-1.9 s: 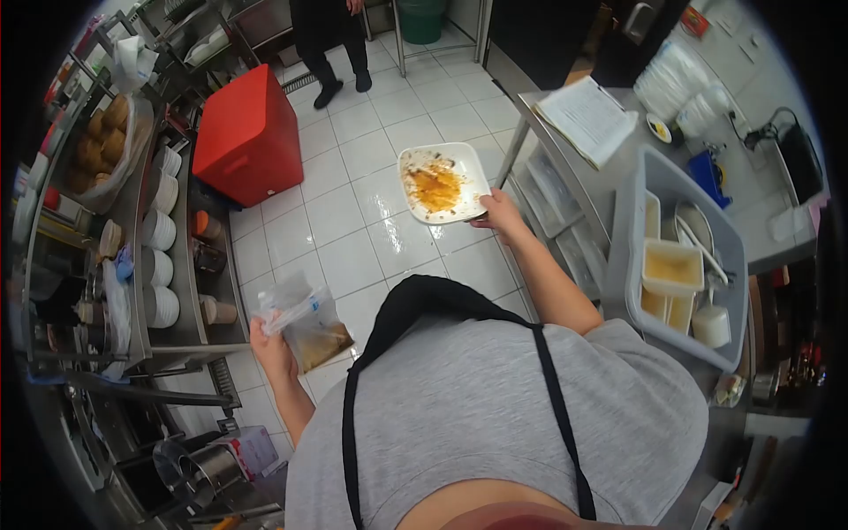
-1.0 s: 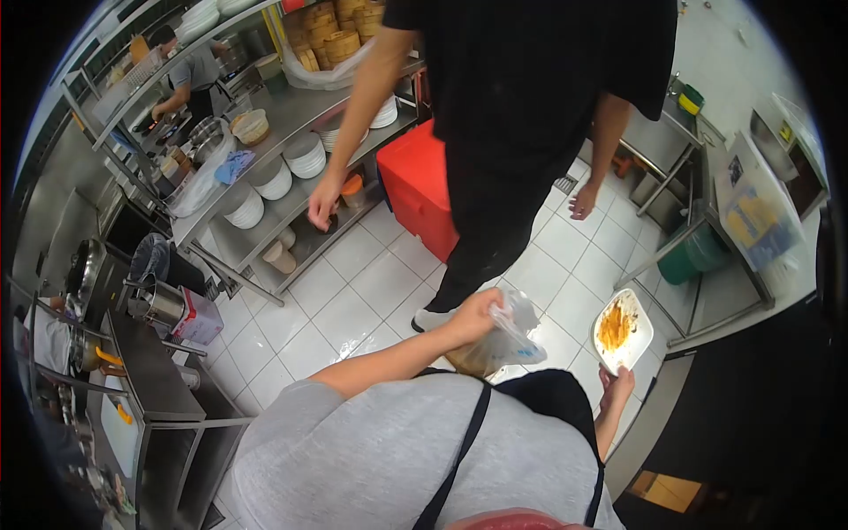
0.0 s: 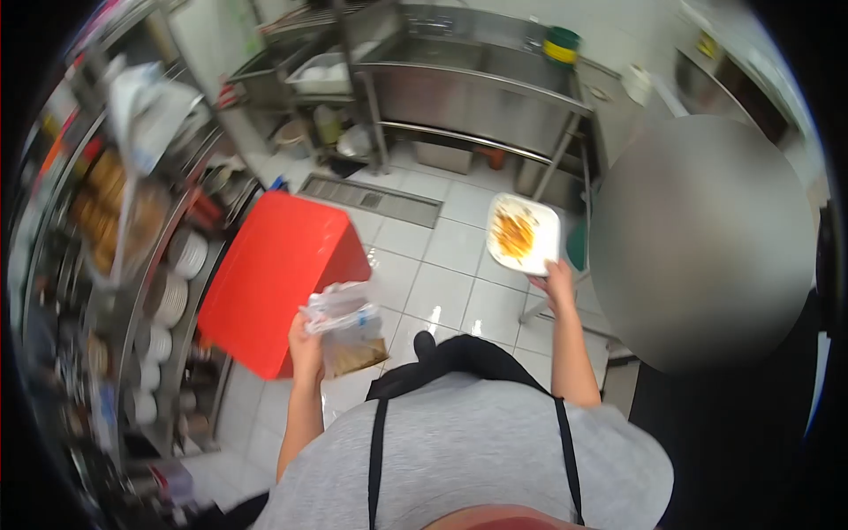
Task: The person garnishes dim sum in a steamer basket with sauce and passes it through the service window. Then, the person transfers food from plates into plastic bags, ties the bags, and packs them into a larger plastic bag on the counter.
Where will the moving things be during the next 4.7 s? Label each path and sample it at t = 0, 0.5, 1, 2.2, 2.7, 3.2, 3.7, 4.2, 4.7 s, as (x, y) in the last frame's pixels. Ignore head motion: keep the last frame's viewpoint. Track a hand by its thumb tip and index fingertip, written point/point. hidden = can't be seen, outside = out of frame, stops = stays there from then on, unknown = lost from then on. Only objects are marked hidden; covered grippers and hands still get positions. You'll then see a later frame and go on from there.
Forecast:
white square plate with sauce stains: (522, 235) (556, 103) (623, 109) (627, 126) hidden hidden hidden hidden hidden
small plastic bag of yellow food: (350, 339) (396, 189) (445, 141) (537, 307) outside outside hidden hidden hidden
small plastic bag of dark food: (347, 295) (395, 160) (437, 120) (560, 327) outside hidden hidden hidden hidden
left hand: (323, 319)/(321, 310) (378, 174)/(368, 177) (426, 127)/(420, 128) (558, 290)/(560, 284) outside outside unknown
right hand: (547, 260)/(543, 256) (570, 145)/(564, 145) (624, 129)/(624, 133) (439, 437)/(434, 441) outside/(356, 529) outside unknown

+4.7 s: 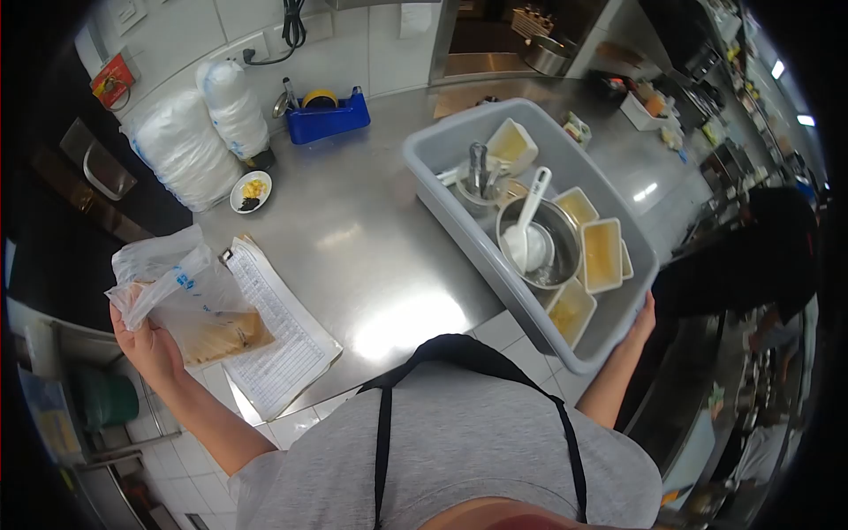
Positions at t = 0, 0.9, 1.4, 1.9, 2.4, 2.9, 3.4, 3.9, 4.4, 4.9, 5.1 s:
small plastic bag of yellow food: (209, 315) (326, 247) (326, 271) (326, 273) (327, 277) (322, 255) (359, 249) (352, 256) (364, 269) stops
small plastic bag of dark food: (162, 254) (311, 162) (284, 182) (266, 181) (260, 189) (271, 183) (354, 192) (379, 208) (404, 189) (408, 219) (412, 219)
gray plastic tub of dirty containers: (533, 228) (540, 173) stops
left hand: (136, 304)/(125, 286) (279, 212)/(275, 207) (272, 248)/(269, 248) (270, 243)/(266, 246) (270, 249)/(265, 251) (274, 222)/(270, 215) (329, 207)/(326, 201) (310, 222)/(324, 189) (417, 221)/(385, 179) (397, 193)/(404, 192) (417, 193)/(423, 197)
right hand: (645, 292)/(636, 289) (629, 174)/(647, 161) (402, 137)/(414, 133) (324, 143)/(314, 146) (359, 145)/(347, 147) (545, 378)/(553, 379) (442, 227)/(444, 191) (367, 210)/(347, 183) (363, 144)/(370, 137) (498, 73)/(497, 74) (453, 129)/(447, 123)

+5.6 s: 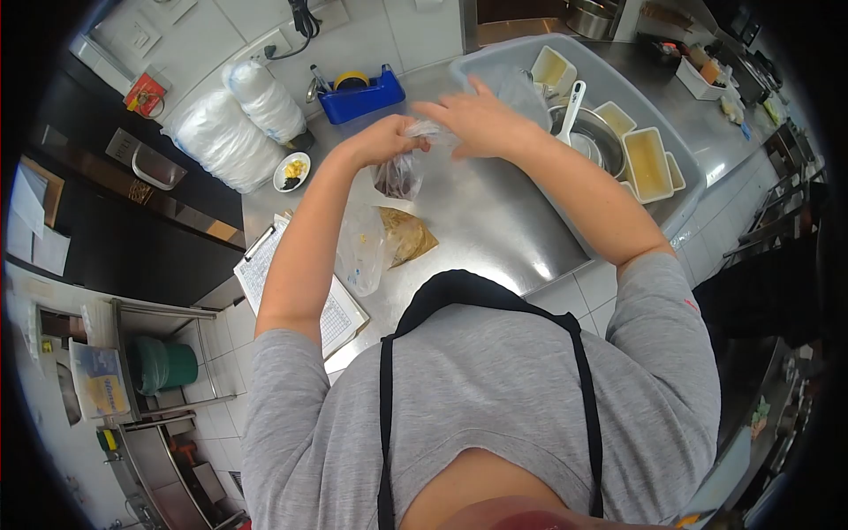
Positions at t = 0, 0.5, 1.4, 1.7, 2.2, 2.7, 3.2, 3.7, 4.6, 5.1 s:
small plastic bag of yellow food: (388, 241) (388, 241) (388, 241) (388, 241) (388, 241) (388, 241) (384, 220) (392, 221) (417, 244) (411, 221)
small plastic bag of dark food: (400, 170) (453, 116) (393, 128) (369, 138) (363, 161) (363, 169) stops
left hand: (427, 147)/(425, 149) (425, 85)/(423, 90) (385, 103)/(386, 92) (347, 108)/(346, 97) (348, 129)/(345, 122) (338, 231)/(315, 197) (364, 222)/(321, 178) (405, 219)/(385, 187) (429, 224)/(428, 212) (414, 206)/(417, 205)
right hand: (451, 132)/(440, 112) (413, 144)/(403, 153) (378, 108)/(389, 94) (357, 120)/(366, 112) (353, 123)/(357, 115) (405, 251)/(385, 182) (385, 191)/(380, 180) (390, 183)/(386, 165) (427, 213)/(426, 207) (498, 172)/(490, 167)

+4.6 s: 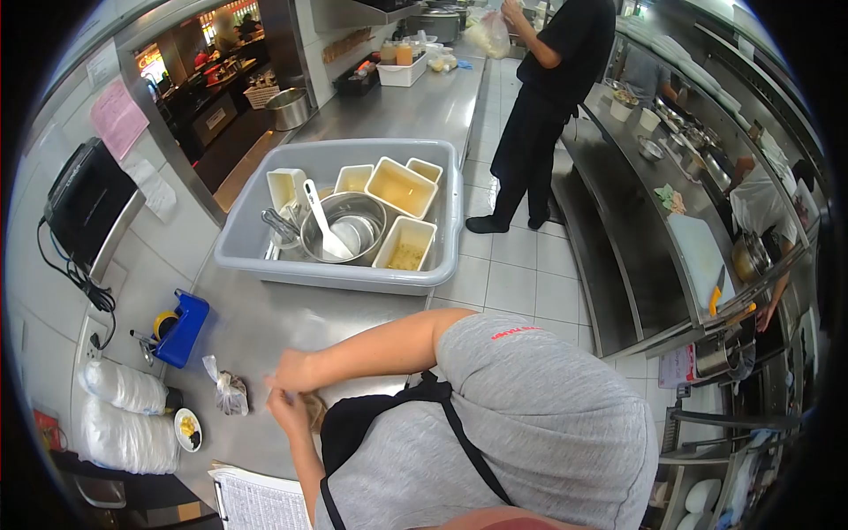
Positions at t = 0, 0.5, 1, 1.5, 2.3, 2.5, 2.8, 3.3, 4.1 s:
small plastic bag of yellow food: (310, 408) (285, 403) (256, 319) (335, 384) (308, 402) (319, 416) (328, 417) (312, 417) (308, 395)
left hand: (301, 390)/(293, 382) (273, 396)/(274, 392) (255, 328)/(247, 324) (319, 395)/(322, 383) (267, 412)/(283, 396) (275, 411)/(291, 402) (299, 406)/(293, 401) (291, 406)/(282, 401) (272, 390)/(265, 393)
right hand: (290, 386)/(286, 381) (293, 328)/(285, 330) (275, 373)/(276, 368) (304, 376)/(296, 359) (289, 393)/(275, 386) (292, 402)/(286, 387) (304, 399)/(300, 396) (293, 408)/(286, 395) (280, 394)/(277, 388)

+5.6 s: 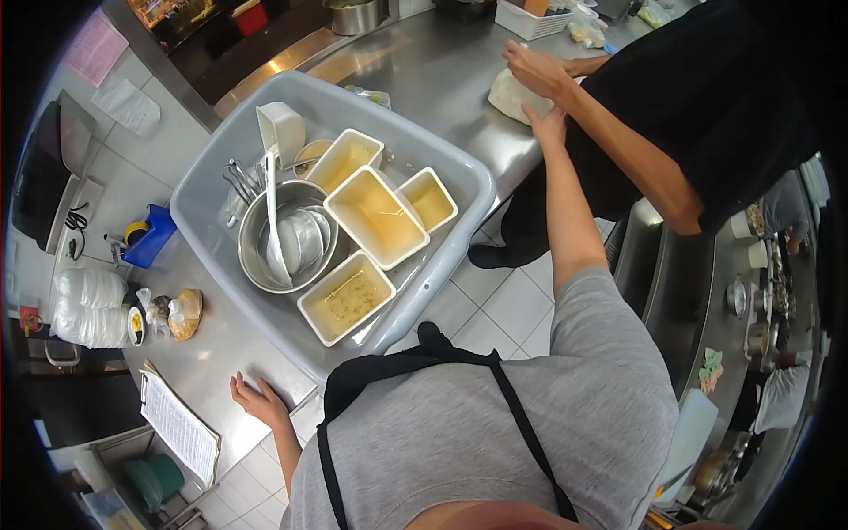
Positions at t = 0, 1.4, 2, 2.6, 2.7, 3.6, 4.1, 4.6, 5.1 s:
plastic bag of white rice: (518, 95) (157, 369) (213, 372) (216, 366) stops
left hand: (256, 381)/(237, 373) (166, 383)/(153, 387) (163, 435)/(152, 432) outside outside outside unknown
right hand: (521, 107)/(557, 93) (89, 315)/(93, 278) (187, 390)/(186, 373) (134, 391)/(133, 385) (136, 454)/(136, 451) (258, 494)/(256, 490) outside outside outside

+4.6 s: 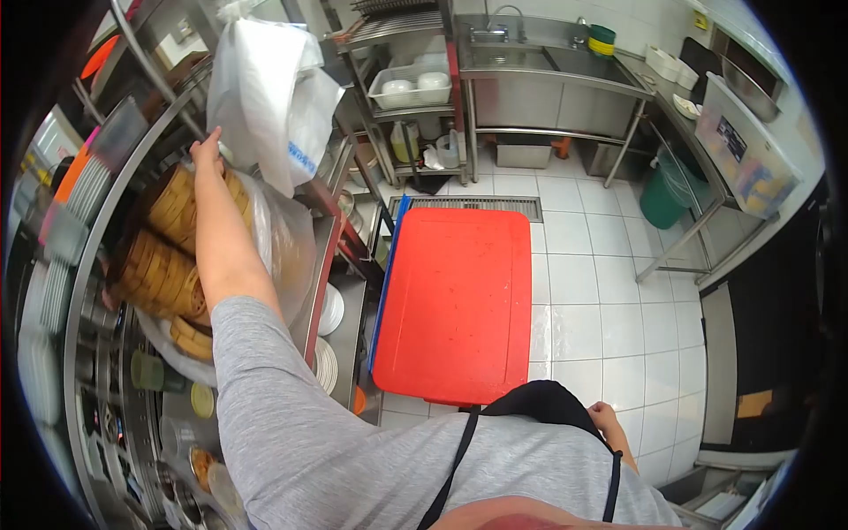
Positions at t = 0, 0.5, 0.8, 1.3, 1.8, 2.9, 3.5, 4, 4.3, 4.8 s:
large translucent plastic bag: (258, 95) (251, 96) (542, 326) (682, 520) outside hidden hidden hidden hidden hidden
left hand: (219, 128)/(201, 142) (231, 139)/(233, 140) (590, 382)/(590, 372) (725, 529)/(723, 527) unknown
right hand: (585, 411)/(589, 413) (562, 400)/(566, 400) (601, 430)/(637, 381) outside outside unknown

